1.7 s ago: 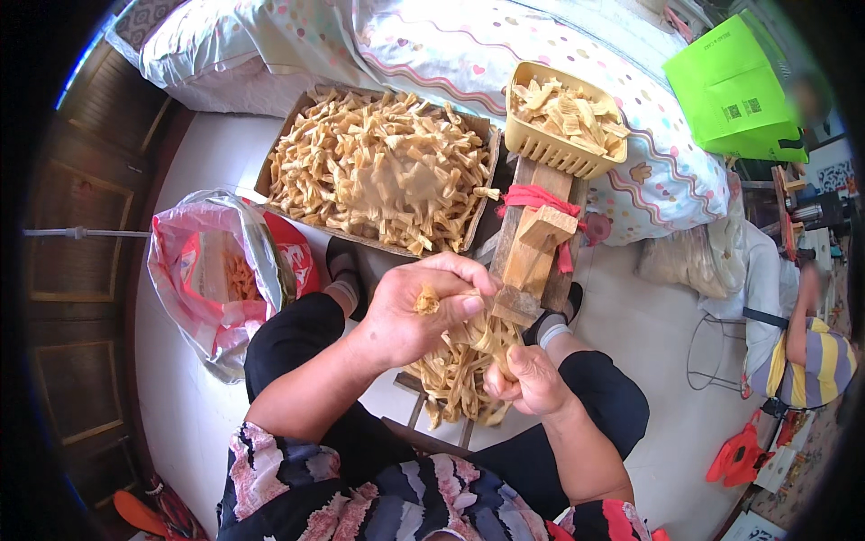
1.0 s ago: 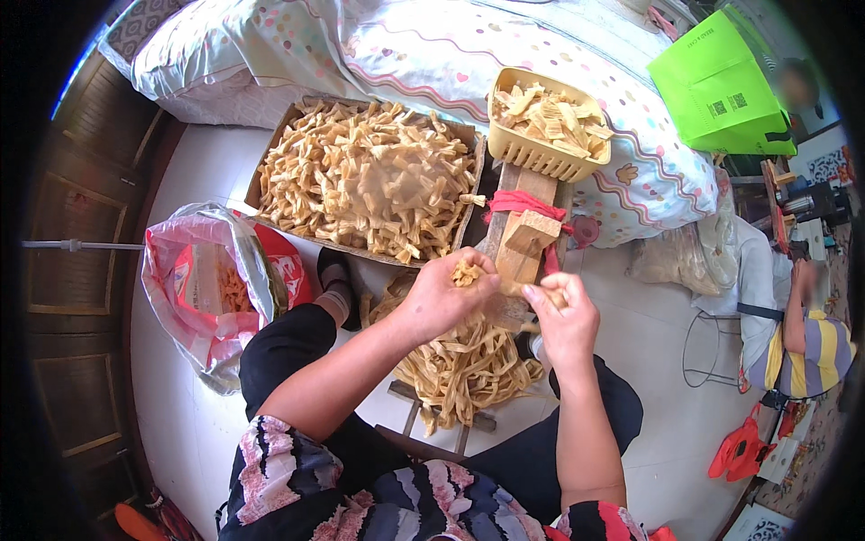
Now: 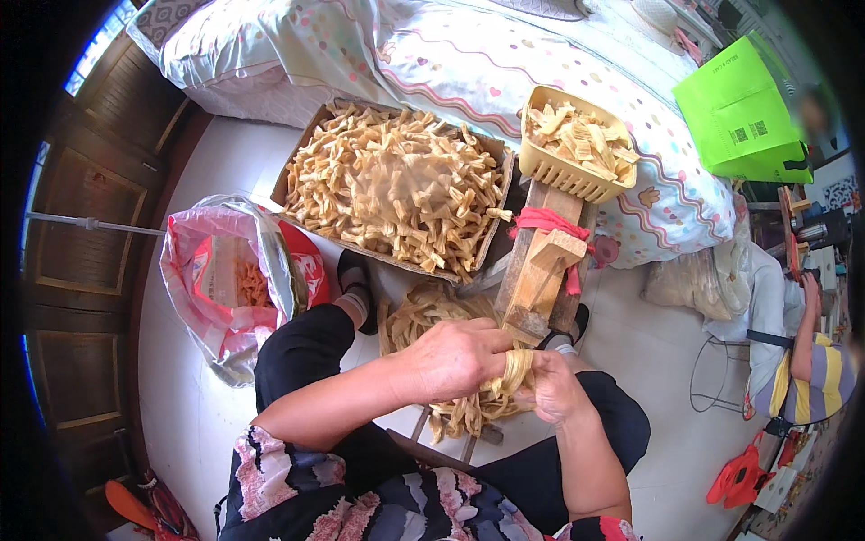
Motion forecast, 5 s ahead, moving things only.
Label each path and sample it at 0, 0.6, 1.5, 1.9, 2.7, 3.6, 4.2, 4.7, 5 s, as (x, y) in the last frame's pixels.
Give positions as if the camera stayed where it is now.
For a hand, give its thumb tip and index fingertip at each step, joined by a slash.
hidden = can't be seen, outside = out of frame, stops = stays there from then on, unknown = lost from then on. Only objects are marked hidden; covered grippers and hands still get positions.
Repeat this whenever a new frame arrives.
pale yellow tofu skin strip: (515, 369) (500, 352) (494, 348) (525, 298) (517, 422) (497, 361) (501, 342) (501, 329) (532, 300)
left hand: (485, 382)/(513, 359) (484, 363)/(497, 345) (496, 322)/(487, 322) (512, 291)/(508, 290) (507, 469)/(534, 447) (484, 371)/(492, 359) (503, 356)/(510, 328) (496, 314)/(494, 306) (520, 291)/(517, 289)
right hand: (514, 362)/(500, 371) (498, 356)/(505, 356) (527, 347)/(522, 365) (547, 298)/(566, 301) (541, 353)/(540, 358) (501, 354)/(503, 359) (523, 340)/(502, 364) (532, 341)/(526, 353) (551, 306)/(561, 308)

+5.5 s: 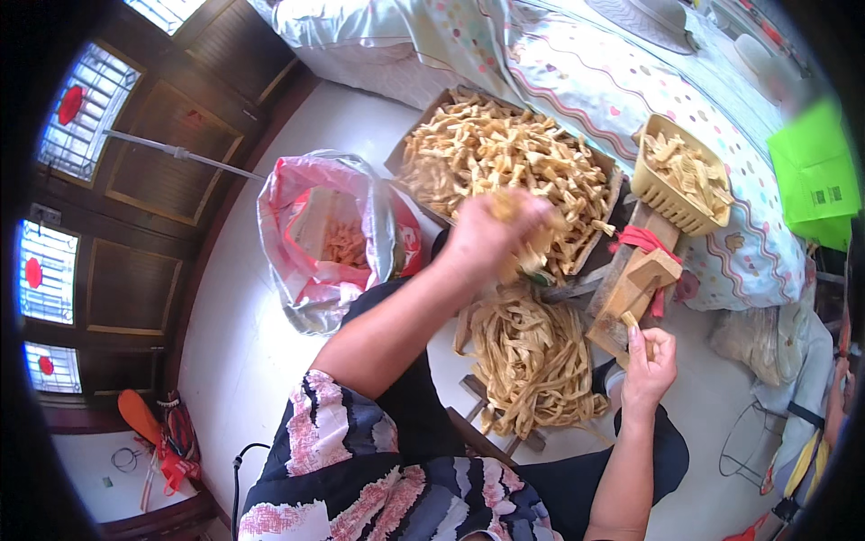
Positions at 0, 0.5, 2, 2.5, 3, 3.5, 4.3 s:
pale yellow tofu skin strip: (635, 329) (582, 350) (585, 353) (586, 360) (604, 341) (641, 327) (583, 364)
left hand: (544, 207)/(541, 212) (378, 204)/(380, 187) (571, 364)/(591, 351) (592, 311)/(593, 309) (597, 323)/(594, 323) (585, 277)/(574, 276) (568, 369)/(610, 359)
right hand: (634, 332)/(641, 337) (574, 354)/(589, 353) (586, 359)/(586, 357) (602, 357)/(569, 391) (621, 345)/(618, 351) (634, 322)/(647, 329) (583, 358)/(583, 373)

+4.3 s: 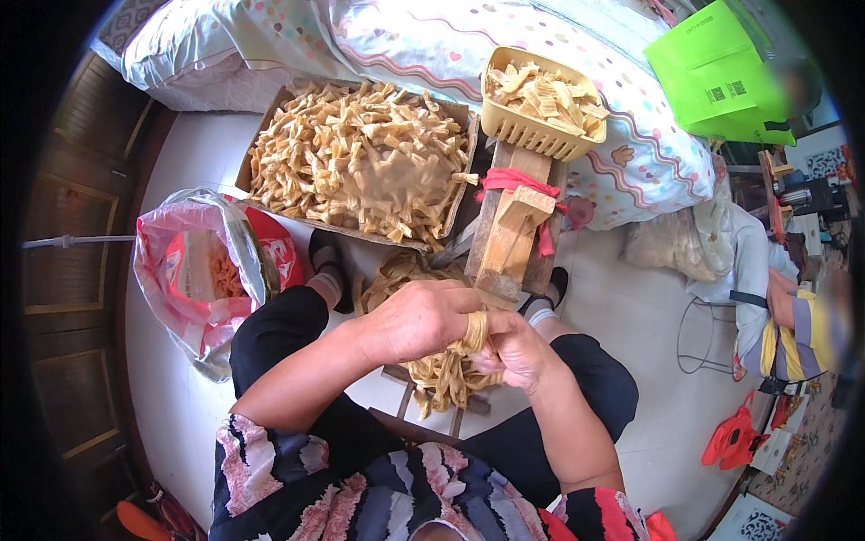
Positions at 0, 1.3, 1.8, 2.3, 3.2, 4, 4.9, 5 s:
pale yellow tofu skin strip: (474, 333) (473, 309) (492, 290) (538, 251) (590, 121) hidden hidden hidden
pale yellow tofu skin strip: hidden hidden hidden hidden hidden hidden (612, 411) (667, 482)
left hand: (460, 342)/(502, 320) (459, 275)/(459, 276) (487, 279)/(482, 282) (463, 234)/(457, 232) outside (372, 255)/(398, 235) (465, 352)/(478, 334) (490, 352)/(499, 339)
right hand: (473, 327)/(478, 342) (511, 319)/(494, 359) (513, 294)/(509, 297) (546, 256)/(551, 256) (594, 134)/(598, 121) (446, 345)/(451, 336) (689, 526)/(703, 504) unknown

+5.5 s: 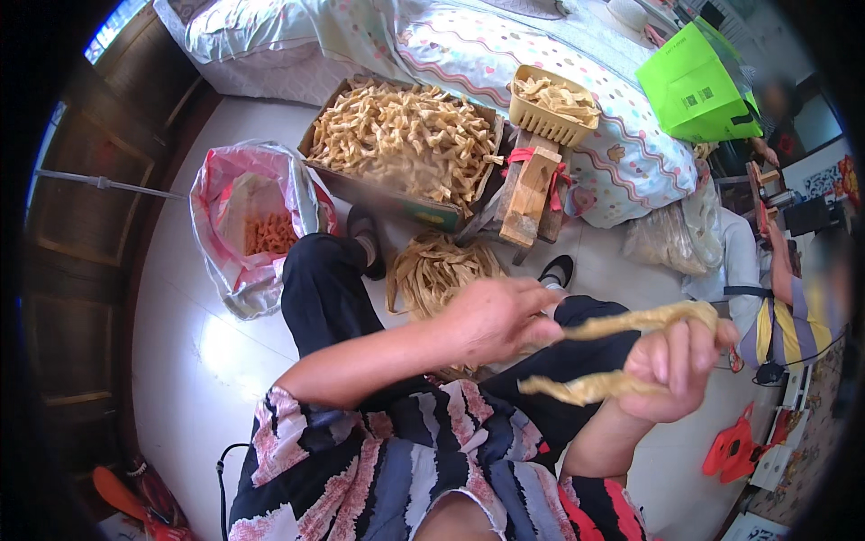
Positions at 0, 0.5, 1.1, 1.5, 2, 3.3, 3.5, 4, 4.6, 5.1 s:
pale yellow tofu skin strip: (655, 319) (553, 273) (514, 232) (536, 276) (502, 272) (502, 234) (492, 245) (523, 210) (499, 253) (493, 260)
left hand: (551, 350)/(563, 312) (479, 291)/(473, 282) (509, 204)/(515, 245) (542, 305)/(545, 316) (495, 277)/(508, 257) (497, 216)/(493, 220) (499, 254)/(496, 244) (510, 203)/(509, 207) (513, 279)/(504, 288) (503, 272)/(517, 252)
right hand: (714, 355)/(727, 337) (624, 257)/(626, 245) (513, 226)/(520, 220) (532, 234)/(537, 250) (495, 255)/(484, 265) (517, 245)/(501, 271) (510, 251)/(508, 266) (538, 213)/(549, 217) (507, 251)/(518, 249) (491, 264)/(487, 263)

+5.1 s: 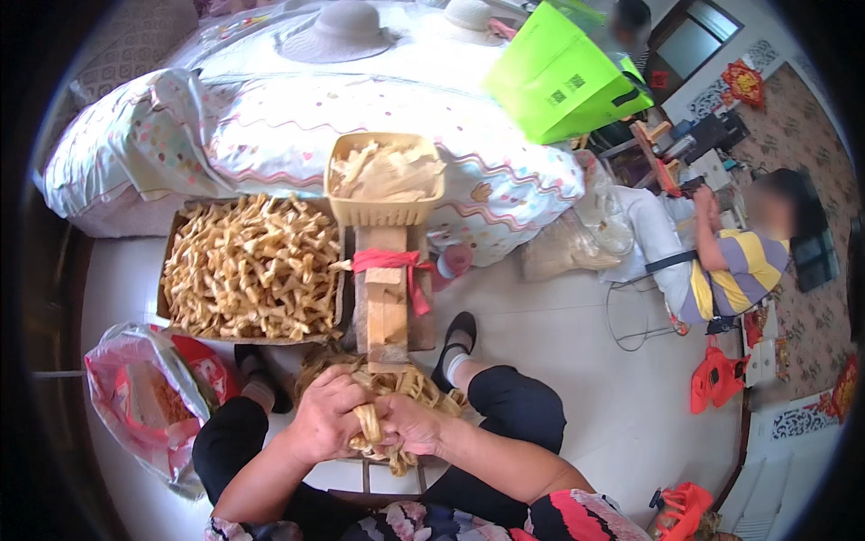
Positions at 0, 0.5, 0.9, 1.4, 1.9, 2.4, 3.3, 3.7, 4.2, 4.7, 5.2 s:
pale yellow tofu skin strip: (366, 422) (371, 396) (365, 403) (354, 402) (418, 333) (394, 451) (366, 413) (361, 403) (363, 406) (409, 333) (356, 416)
left hand: (380, 434)/(385, 413) (366, 408)/(367, 393) (350, 388)/(353, 385) (367, 404)/(364, 395) (363, 332)/(364, 329) (407, 466)/(408, 469) (369, 418)/(371, 393) (328, 377)/(335, 374) (362, 391)/(363, 387) (365, 331)/(360, 338) (360, 398)/(367, 410)
right hand: (367, 420)/(363, 421) (370, 405)/(382, 399) (384, 399)/(378, 431) (378, 400)/(383, 422) (408, 331)/(422, 327) (379, 413)/(390, 409) (368, 403)/(378, 405) (380, 389)/(383, 429) (378, 390)/(382, 413) (404, 328)/(417, 325) (366, 410)/(348, 397)

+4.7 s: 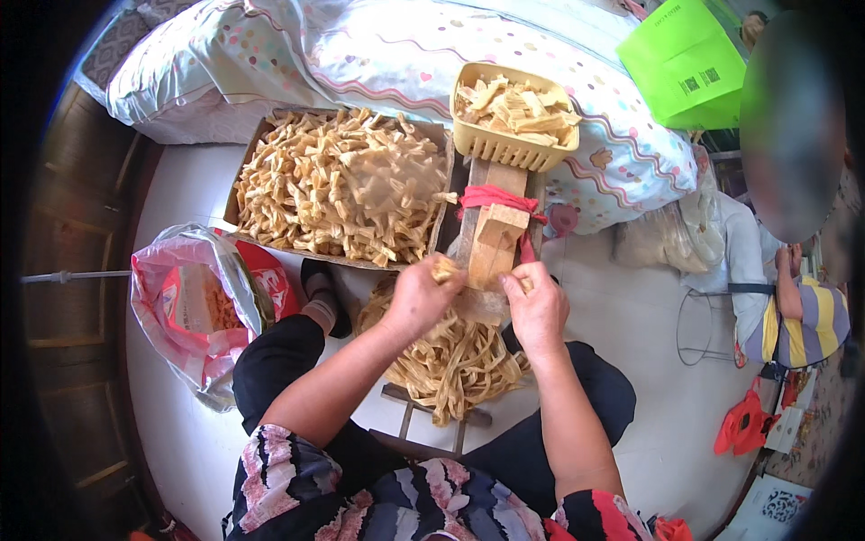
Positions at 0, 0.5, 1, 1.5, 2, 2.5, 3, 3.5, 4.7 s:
pale yellow tofu skin strip: (511, 283) (435, 362) (444, 359) (446, 344) (450, 352) (436, 359) (434, 333) (483, 278) (379, 488)
left hand: (464, 271)/(456, 276) (441, 341)/(444, 355) (437, 379)/(459, 349) (436, 361)/(450, 337) (435, 362)/(444, 348) (411, 342)/(417, 343) (449, 345)/(451, 329) (465, 276)/(462, 271) (312, 523)/(303, 505)
right hand: (507, 276)/(521, 277) (449, 358)/(437, 341) (442, 363)/(429, 357) (455, 345)/(454, 352) (452, 355)/(452, 351) (471, 360)/(453, 389) (478, 343)/(467, 358) (505, 278)/(517, 280) (462, 373)/(461, 371)

